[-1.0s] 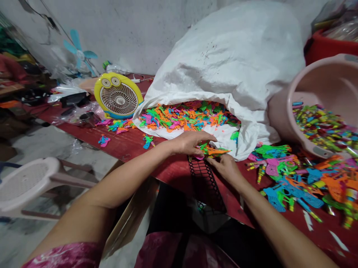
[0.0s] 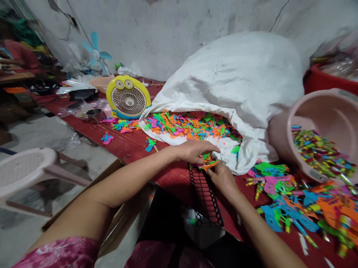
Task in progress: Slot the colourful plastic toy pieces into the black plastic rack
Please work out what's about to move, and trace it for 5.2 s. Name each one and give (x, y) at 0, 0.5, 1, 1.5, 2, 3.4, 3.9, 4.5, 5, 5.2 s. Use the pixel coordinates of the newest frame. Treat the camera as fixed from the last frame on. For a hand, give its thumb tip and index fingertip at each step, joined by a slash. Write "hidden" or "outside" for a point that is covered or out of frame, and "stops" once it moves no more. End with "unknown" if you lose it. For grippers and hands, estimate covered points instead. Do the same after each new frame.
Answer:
black plastic rack: (204, 190) (204, 192) (204, 192) (204, 190) (203, 187) (202, 178) (207, 180) (213, 182) (211, 181) (207, 181)
blue and green toy gun: (272, 216) (272, 216) (272, 216) (272, 216) (272, 216) (272, 216) (272, 216) (265, 216) (236, 193) (222, 180)
left hand: (202, 161)/(220, 153) (213, 166)/(219, 154) (210, 162)/(218, 156) (208, 169)/(218, 152) (209, 170)/(209, 160) (206, 156)/(208, 140) (202, 155)/(206, 142) stops
right hand: (207, 167)/(208, 170) (206, 167)/(206, 166) (205, 167)/(205, 166) (210, 171)/(208, 168) (203, 166)/(205, 169) (200, 160)/(197, 158) (266, 196)/(260, 188) (270, 212)/(256, 200) (243, 192)/(234, 187) (228, 192)/(220, 175)

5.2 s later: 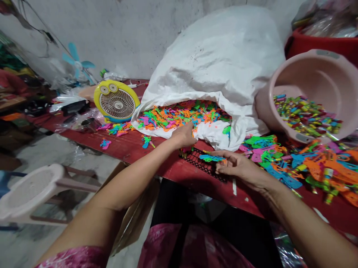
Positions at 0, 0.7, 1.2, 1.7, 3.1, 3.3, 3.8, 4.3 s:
black plastic rack: (202, 163) (201, 161) (210, 162) (214, 164) (215, 161) (215, 162) (214, 161) (210, 159)
blue and green toy gun: (211, 158) (212, 155) (206, 155) (197, 154) hidden hidden hidden hidden
left hand: (194, 140)/(194, 129) (196, 141)/(194, 129) (200, 141)/(197, 131) (200, 140)/(196, 131) (203, 156)/(202, 145) (204, 151)/(205, 137) (183, 127)/(188, 121) (187, 136)/(191, 130)
right hand: (217, 167)/(212, 155) (213, 158)/(215, 161) (198, 161)/(201, 163) (192, 159)/(197, 165) (193, 159)/(194, 159) (194, 159)/(194, 158) (194, 160)/(196, 162) (194, 162)/(200, 166)

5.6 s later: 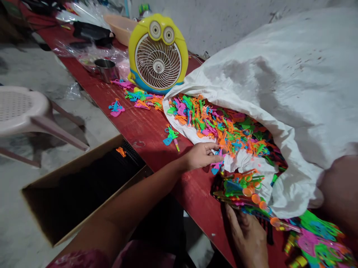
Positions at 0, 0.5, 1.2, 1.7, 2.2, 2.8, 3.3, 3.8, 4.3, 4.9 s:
black plastic rack: (246, 211) (243, 208) (248, 209) (251, 215) (251, 215) (251, 215) (251, 215) (253, 214) (255, 216) (259, 219)
left hand: (225, 160)/(226, 153) (237, 166)/(237, 158) (258, 184)/(240, 178) (252, 182)/(242, 180) (248, 185)/(241, 187) (225, 181)/(227, 184) (225, 182)/(225, 184) (244, 173)/(240, 164) unknown
right hand: (229, 211)/(227, 212) (228, 209)/(227, 212) (235, 215)/(236, 213) (279, 192)/(264, 175) (254, 170)/(250, 166) (254, 174)/(248, 169) (252, 173)/(244, 168) (254, 225)/(248, 209) (235, 211)/(232, 209) (237, 215)/(228, 202)

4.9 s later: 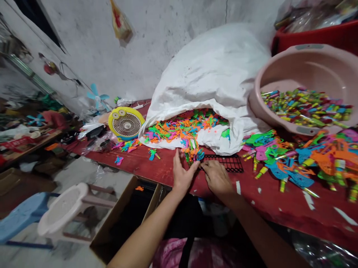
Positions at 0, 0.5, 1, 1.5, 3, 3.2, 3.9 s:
black plastic rack: (218, 162) (218, 162) (222, 164) (211, 172) (203, 175) stops
left hand: (198, 161)/(180, 147) (201, 156)/(198, 151) (200, 156)/(198, 152) (193, 156)/(186, 134) (203, 157)/(202, 132) (200, 149)/(202, 135) (200, 163)/(207, 142)
right hand: (206, 169)/(201, 166) (207, 170)/(200, 164) (201, 167)/(200, 167) (192, 179)/(189, 173) (279, 172)/(265, 166) (274, 176)/(262, 172) (274, 155)/(265, 148)

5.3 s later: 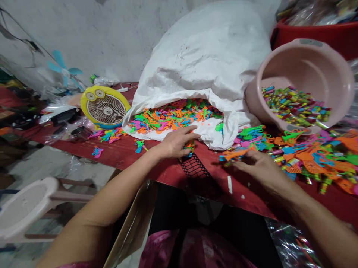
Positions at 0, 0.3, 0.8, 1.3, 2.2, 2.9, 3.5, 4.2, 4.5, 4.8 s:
black plastic rack: (194, 167) (195, 167) (192, 165) (194, 170) (198, 176) (201, 177) (207, 164) (208, 162) (206, 154) (203, 157)
blue and orange toy gun: (234, 156) (209, 147) (202, 146) (202, 148) (198, 151) (195, 144) hidden hidden hidden hidden
pink and green toy gun: (244, 144) (244, 144) (244, 144) (244, 144) (244, 144) (244, 144) (244, 144) (244, 149) (237, 151) (241, 146)
left hand: (189, 150)/(200, 137) (189, 150)/(200, 139) (189, 149)/(200, 139) (189, 150)/(200, 138) (189, 152)/(201, 138) (193, 150)/(195, 145) (192, 140)/(188, 136) (194, 153)/(196, 143) (198, 143)/(189, 141) (196, 157)/(200, 146)
right hand: (233, 162)/(231, 160) (203, 152)/(201, 148) (198, 152)/(196, 151) (198, 153)/(196, 153) (197, 154)/(198, 156) (194, 154)/(194, 153) (258, 142)/(269, 145) (247, 151)/(245, 151) (236, 153)/(234, 152) (236, 151)/(243, 158)

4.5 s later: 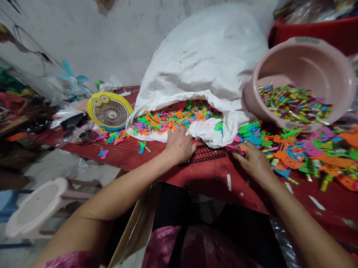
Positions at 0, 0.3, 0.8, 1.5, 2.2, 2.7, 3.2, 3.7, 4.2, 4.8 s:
black plastic rack: (204, 153) (201, 156) (192, 158) (198, 151) (190, 158) (188, 160) (190, 158) (196, 157) (200, 154) (200, 152)
pink and green toy gun: (235, 150) (237, 145) (201, 154) (191, 161) (208, 150) (202, 151) (199, 152) (193, 145) (191, 148) hidden
left hand: (197, 143)/(188, 141) (194, 156)/(198, 145) (192, 147)/(189, 147) (191, 146)/(189, 148) (192, 145)/(188, 148) (195, 141)/(189, 148) (196, 140)/(189, 147) (200, 149)/(196, 144) (195, 152)/(190, 151) (192, 154)/(189, 151)
right hand: (234, 152)/(232, 151) (233, 149)/(240, 156) (199, 158)/(202, 162) (192, 174)/(191, 158) (206, 157)/(207, 157) (196, 156)/(197, 160) (193, 157)/(194, 161) (193, 160)/(191, 159) (192, 161)/(189, 161) (192, 164)/(189, 163)

